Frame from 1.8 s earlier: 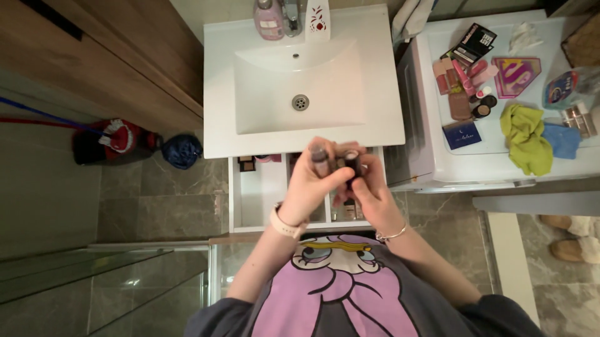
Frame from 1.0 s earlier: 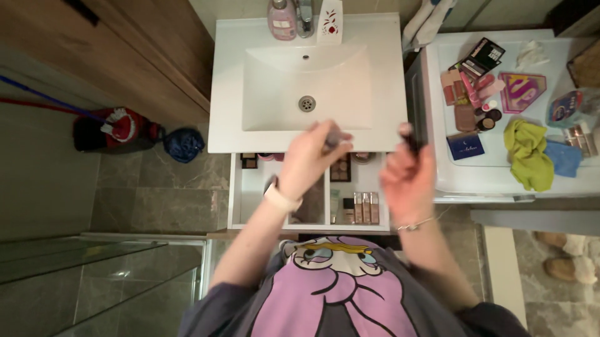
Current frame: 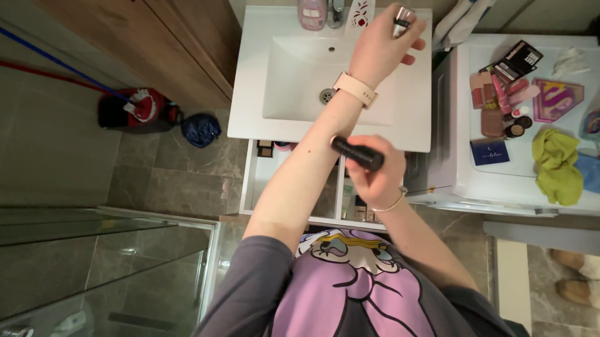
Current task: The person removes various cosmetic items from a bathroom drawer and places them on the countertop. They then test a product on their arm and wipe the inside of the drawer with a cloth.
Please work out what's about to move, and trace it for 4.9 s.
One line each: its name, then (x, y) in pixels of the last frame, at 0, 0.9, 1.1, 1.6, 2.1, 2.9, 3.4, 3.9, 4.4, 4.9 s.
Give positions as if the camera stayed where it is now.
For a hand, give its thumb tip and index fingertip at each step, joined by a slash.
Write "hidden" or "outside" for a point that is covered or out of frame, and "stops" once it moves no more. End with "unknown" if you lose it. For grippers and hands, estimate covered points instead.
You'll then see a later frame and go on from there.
black makeup stick: (357, 154) (423, 140) (476, 105) (440, 66) (418, 41) (414, 45) (409, 44) (415, 48) (452, 44) (447, 46)
clear makeup stick cap: (402, 21) (386, 27) (377, 25) (407, 51) (381, 38) (379, 41) (375, 40) (380, 45) (406, 24) (409, 29)
left hand: (421, 22)/(411, 30) (411, 19)/(408, 26) (402, 16)/(419, 18) (442, 62)/(457, 11) (410, 28)/(417, 6) (408, 31)/(413, 11) (404, 30)/(409, 14) (408, 36)/(414, 16) (442, 19)/(448, 7) (446, 27)/(442, 9)
right hand: (350, 160)/(353, 142) (426, 154)/(418, 130) (485, 121)/(471, 94) (443, 84)/(438, 64) (324, 227)/(306, 172) (326, 206)/(317, 157) (326, 214)/(313, 168) (318, 227)/(301, 179) (391, 227)/(376, 200) (342, 220)/(336, 172)

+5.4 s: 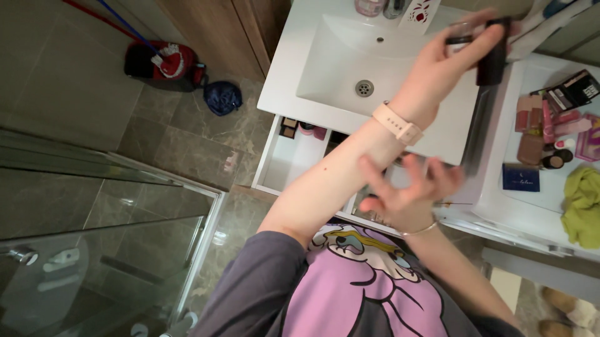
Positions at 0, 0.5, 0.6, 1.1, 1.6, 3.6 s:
black makeup stick: (493, 52) (466, 51) (471, 48) (409, 23) (228, 36) hidden
clear makeup stick cap: (458, 38) (432, 41) (436, 37) (369, 16) (181, 50) hidden
left hand: (495, 35)/(497, 15) (465, 32)/(468, 23) (467, 29)/(475, 18) (400, 5)/outside (190, 30)/(201, 23) unknown
right hand: (359, 209)/(362, 159) (342, 222)/(339, 167) (339, 218)/(328, 159) (340, 220)/(329, 175) (264, 253)/(233, 219) outside

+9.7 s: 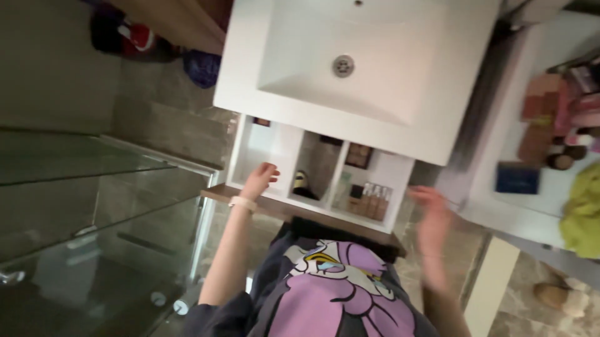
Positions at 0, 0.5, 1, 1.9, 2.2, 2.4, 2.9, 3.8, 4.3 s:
round pink jar: hidden hidden hidden (294, 172) (371, 189) (454, 204) (527, 196) (558, 198) hidden
round black-lidded powder jar: hidden hidden hidden (318, 180) (481, 231) (567, 218) outside outside hidden
yellow-green cloth: (583, 211) (583, 211) (583, 211) (583, 211) (583, 211) (583, 211) outside outside hidden
left hand: (274, 169)/(275, 168) (236, 188)/(239, 183) (235, 195)/(236, 190) (300, 166)/(297, 158) (364, 184)/(359, 172) (433, 198)/(434, 175) (498, 190)/(505, 171) (412, 209)/(420, 205) (266, 192)/(272, 186)
right hand: (430, 197)/(417, 191) (267, 132)/(269, 118) (277, 130)/(281, 126) (307, 183)/(331, 163) (441, 213)/(483, 214) (514, 207)/(561, 203) (565, 203)/(577, 191) (513, 223)/(526, 211) (296, 180)/(290, 169)

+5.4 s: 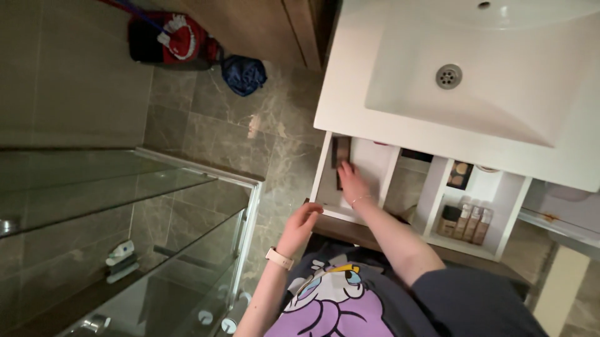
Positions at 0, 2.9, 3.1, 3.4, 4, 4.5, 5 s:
small black powder compact: (343, 176) hidden hidden hidden hidden outside outside
pink rectangular blush compact: (381, 143) (381, 143) (384, 154) (389, 174) (406, 231) outside outside
right hand: (344, 183)/(339, 166) (360, 178)/(360, 163) (359, 149)/(359, 137) (362, 149)/(361, 135) (391, 252)/(412, 219) outside (568, 201)/(585, 187)

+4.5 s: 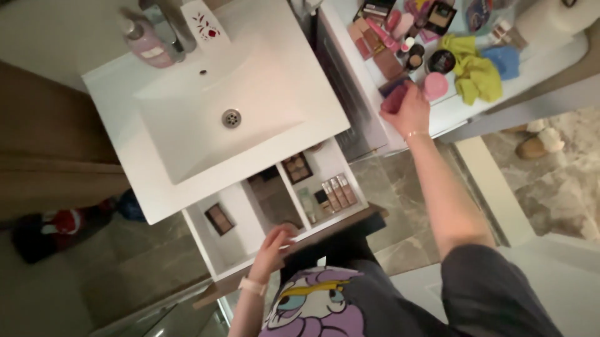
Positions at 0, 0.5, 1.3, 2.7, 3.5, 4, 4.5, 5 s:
pink rectangular blush compact: (395, 99) (399, 85) stops
black contour palette with brown shades: (219, 219) (219, 219) (221, 214) (342, 176) (458, 51) (440, 12) (455, 6) (455, 6)
yellow-green cloth: (472, 70) (472, 70) (472, 70) (472, 70) (472, 70) (472, 70) (470, 53) (526, 87)
left hand: (283, 232)/(291, 229) (270, 248)/(277, 247) (239, 218)/(222, 212) (337, 206)/(328, 193) (346, 183)/(353, 182) (339, 190)/(345, 186) (349, 181)/(355, 179) (399, 162)/(383, 137)
right hand: (381, 114)/(406, 83) (344, 143)/(342, 128) (283, 246)/(275, 241) (346, 188)/(346, 192) (448, 76)/(441, 81) (430, 33)/(426, 43) (459, 85)/(473, 66) (508, 106)/(520, 88)

